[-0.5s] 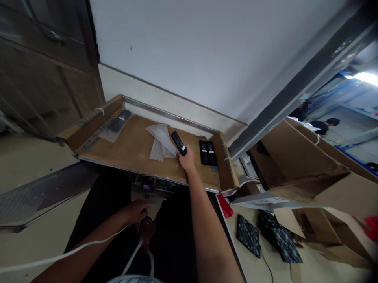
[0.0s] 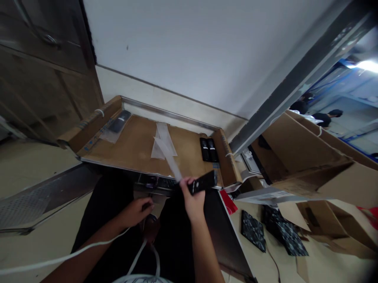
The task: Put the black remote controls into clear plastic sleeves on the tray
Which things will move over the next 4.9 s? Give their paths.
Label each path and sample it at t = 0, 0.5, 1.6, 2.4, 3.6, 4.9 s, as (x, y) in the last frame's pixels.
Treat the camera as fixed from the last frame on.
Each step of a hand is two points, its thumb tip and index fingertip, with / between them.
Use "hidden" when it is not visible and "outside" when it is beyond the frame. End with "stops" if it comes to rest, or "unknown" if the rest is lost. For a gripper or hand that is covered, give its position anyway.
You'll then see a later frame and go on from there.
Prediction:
black remote control: (201, 183) (179, 215) (173, 219) (168, 230) (168, 223) (164, 219)
clear plastic sleeve: (170, 160) (164, 215) (157, 208) (155, 205) (154, 203) (156, 200)
right hand: (183, 180)/(188, 183) (182, 233)/(182, 231) (169, 219)/(170, 222) (168, 241)/(168, 240) (165, 228)/(166, 228) (159, 224)/(165, 217)

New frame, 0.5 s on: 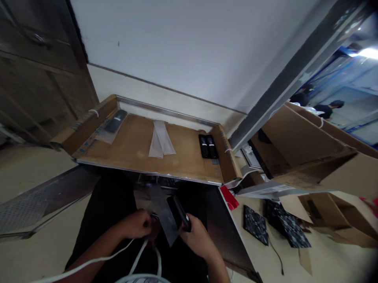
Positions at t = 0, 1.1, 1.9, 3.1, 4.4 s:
black remote control: (179, 214) (173, 218) (168, 228) (168, 222) (164, 218)
clear plastic sleeve: (164, 214) (157, 207) (155, 205) (153, 203) (155, 200)
right hand: (183, 231)/(182, 229) (169, 218)/(170, 221) (168, 240)/(168, 238) (165, 227)/(167, 227) (159, 223)/(165, 216)

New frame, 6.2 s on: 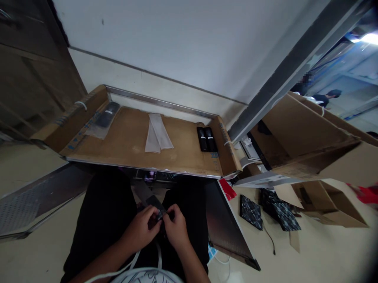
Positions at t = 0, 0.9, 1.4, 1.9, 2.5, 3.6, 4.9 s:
black remote control: (155, 207) (154, 207) (162, 210) (162, 205) (147, 222) (119, 117) (119, 116)
clear plastic sleeve: (148, 198) (150, 203) (161, 210) (165, 218) (149, 227) (115, 126) (116, 121)
left hand: (157, 221)/(157, 220) (157, 217)/(161, 220) (159, 208)/(159, 214) (164, 231)/(159, 238) (144, 199)/(149, 197) (135, 118)/(128, 111) (125, 117)/(116, 114)
right hand: (165, 214)/(167, 215) (166, 216)/(165, 214) (169, 204)/(167, 209) (163, 215)/(160, 211) (159, 230)/(149, 233) (173, 226)/(164, 225) (196, 143)/(201, 140)

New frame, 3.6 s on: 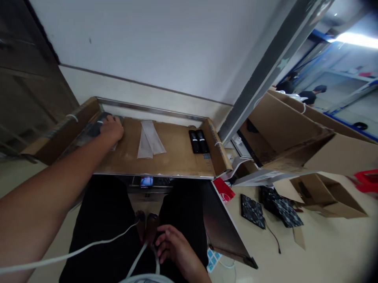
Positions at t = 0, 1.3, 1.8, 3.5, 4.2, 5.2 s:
black remote control: (194, 141) (194, 141) (189, 138) (176, 146) (174, 146) (170, 145)
clear plastic sleeve: (154, 138) (154, 138) (154, 138) (140, 130) (144, 130) (135, 133)
left hand: (127, 126)/(120, 120) (117, 126)/(108, 123) (121, 124)/(113, 117) (155, 139)/(155, 141) (158, 141)/(158, 140) (157, 141)/(159, 141)
right hand: (167, 230)/(159, 230) (187, 146)/(193, 142) (187, 143)/(191, 139) (193, 141)/(190, 148) (191, 142)/(188, 149) (178, 143)/(175, 148)

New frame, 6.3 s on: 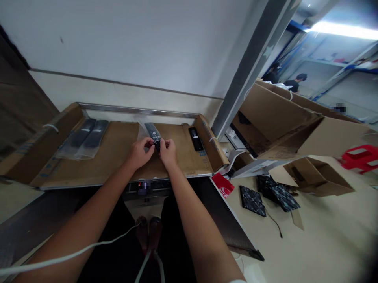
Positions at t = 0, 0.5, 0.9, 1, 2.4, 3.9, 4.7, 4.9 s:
black remote control: (154, 137) (162, 143) (162, 140) (162, 140) (162, 134) (117, 112) (107, 136) (107, 136)
clear plastic sleeve: (151, 133) (164, 137) (163, 136) (163, 136) (162, 136) (114, 127) (104, 140) (104, 140)
left hand: (153, 147)/(153, 143) (159, 153)/(156, 147) (156, 149)/(154, 149) (156, 149)/(154, 149) (156, 150)/(158, 151) (126, 119)/(122, 117) (117, 160)/(121, 157) (134, 207)/(139, 206)
right hand: (162, 139)/(162, 144) (164, 145)/(165, 151) unknown

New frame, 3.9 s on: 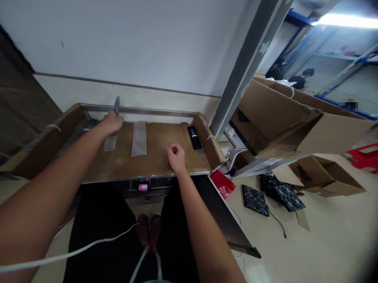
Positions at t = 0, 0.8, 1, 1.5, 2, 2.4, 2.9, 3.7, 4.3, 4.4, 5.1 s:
black remote control: (116, 112) (107, 135) stops
black remote control: (194, 138) (194, 138) (193, 137) (190, 140) (183, 141) (180, 137) (180, 134) (169, 144) stops
clear plastic sleeve: (113, 127) (105, 139) stops
clear plastic sleeve: (139, 139) (139, 139) (139, 139) (139, 139) (139, 139) (139, 139) (139, 136) (136, 131) stops
left hand: (125, 119)/(121, 117) (115, 158)/(120, 155) (133, 203)/(138, 203) (137, 195)/(142, 185) unknown
right hand: (167, 147)/(170, 150) (169, 145)/(170, 152) (179, 145)/(185, 139) (187, 144)/(192, 139) (181, 145)/(188, 144) (179, 146)/(185, 143) (180, 141)/(180, 142) (175, 145)/(174, 149) stops

